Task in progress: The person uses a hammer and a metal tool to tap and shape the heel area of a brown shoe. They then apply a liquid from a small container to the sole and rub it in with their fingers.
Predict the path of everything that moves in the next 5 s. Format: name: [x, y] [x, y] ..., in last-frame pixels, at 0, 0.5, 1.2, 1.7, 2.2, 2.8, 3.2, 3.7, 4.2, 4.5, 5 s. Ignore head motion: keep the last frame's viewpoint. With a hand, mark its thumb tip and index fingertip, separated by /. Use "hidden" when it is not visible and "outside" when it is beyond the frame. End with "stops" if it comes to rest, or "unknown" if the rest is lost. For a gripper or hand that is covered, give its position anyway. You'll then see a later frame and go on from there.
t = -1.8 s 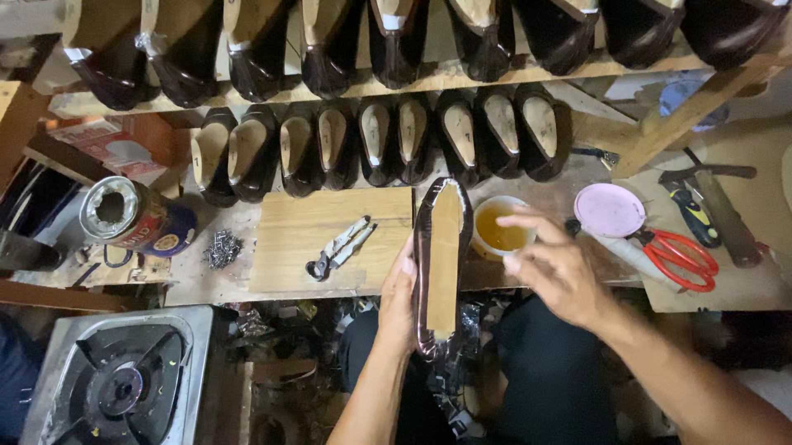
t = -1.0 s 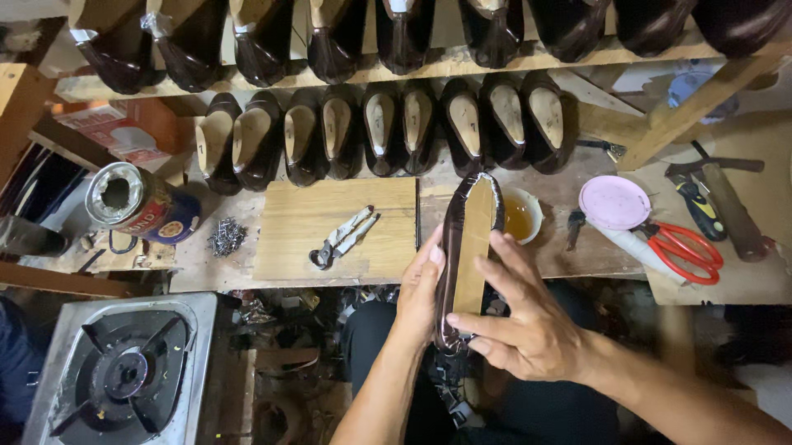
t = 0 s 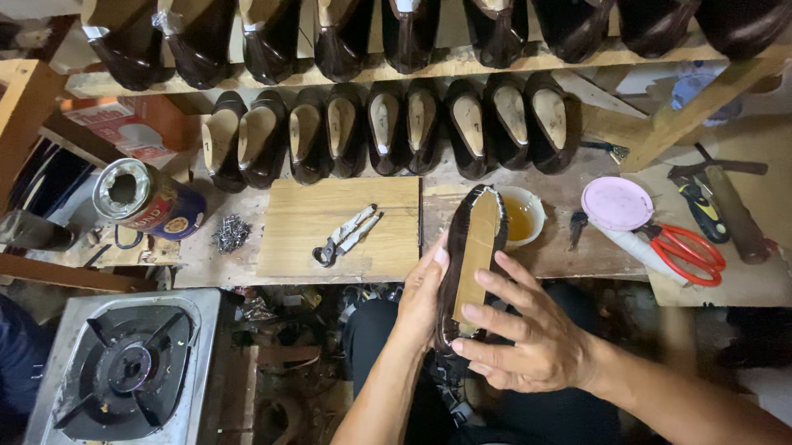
dark brown shoe with tan sole: [473, 268] [475, 275] [438, 306] [444, 313] [465, 328] [468, 332] [467, 334] [465, 331] [466, 335] [465, 333] [456, 310]
left hand: [442, 252]/[458, 228] [447, 267]/[453, 238] [401, 292]/[423, 256] [406, 292]/[423, 252] [434, 308]/[448, 262] [442, 322]/[452, 270] [451, 325]/[455, 272] [449, 317]/[451, 268] [458, 328]/[459, 275] [450, 316]/[453, 270] [443, 328]/[419, 262]
right hand: [474, 373]/[459, 352] [472, 354]/[457, 334] [499, 254]/[513, 212] [516, 256]/[520, 237] [467, 310]/[457, 250] [483, 309]/[464, 287] [493, 284]/[479, 259] [476, 331]/[461, 311] [499, 283]/[485, 260] [481, 322]/[464, 305] [511, 244]/[520, 229]

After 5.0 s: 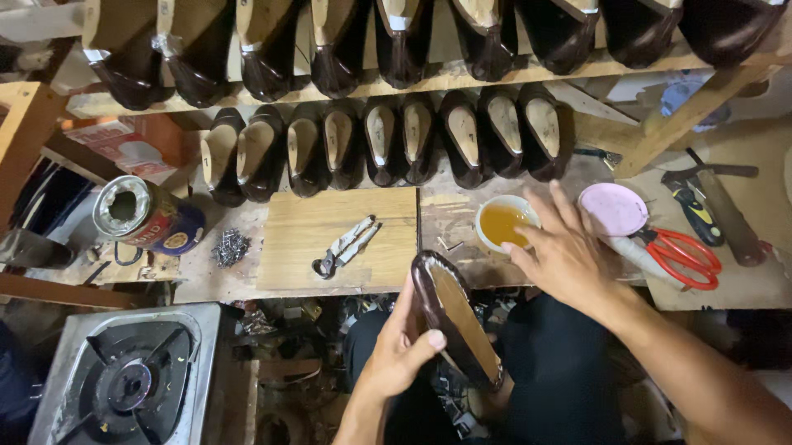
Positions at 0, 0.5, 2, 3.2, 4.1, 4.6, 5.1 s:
dark brown shoe with tan sole: [455, 319] [463, 324] [466, 331] [461, 325] [413, 318] [438, 332] [442, 300]
left hand: [443, 337]/[418, 271] [463, 369]/[438, 294] [469, 377]/[443, 305] [462, 373]/[437, 299] [341, 322]/[377, 289] [395, 326]/[428, 289] [411, 293]/[423, 265]
right hand: [509, 251]/[517, 236] [502, 297]/[481, 279] [483, 333]/[464, 308] [471, 353]/[452, 326] [518, 313]/[485, 281] [493, 251]/[503, 215] [473, 365]/[453, 334]

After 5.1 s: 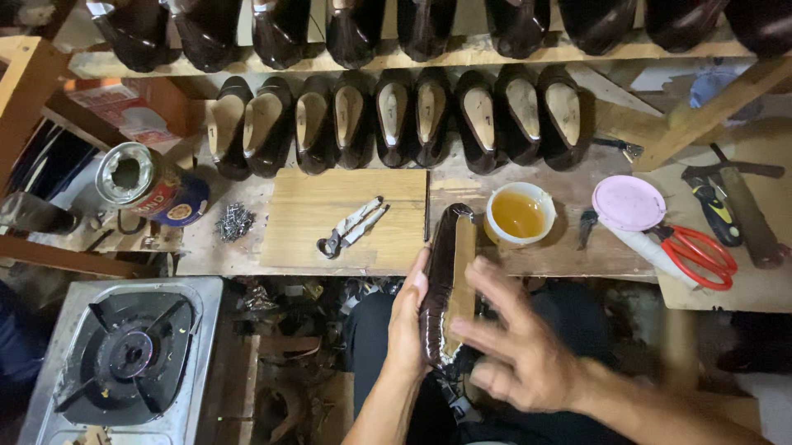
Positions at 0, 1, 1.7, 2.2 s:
left hand: [419, 278]/[432, 250] [432, 286]/[431, 245] [432, 293]/[429, 247] [406, 296]/[408, 254]
right hand: [479, 355]/[460, 321] [473, 374]/[449, 357] [475, 377]/[453, 355] [505, 271]/[504, 251]

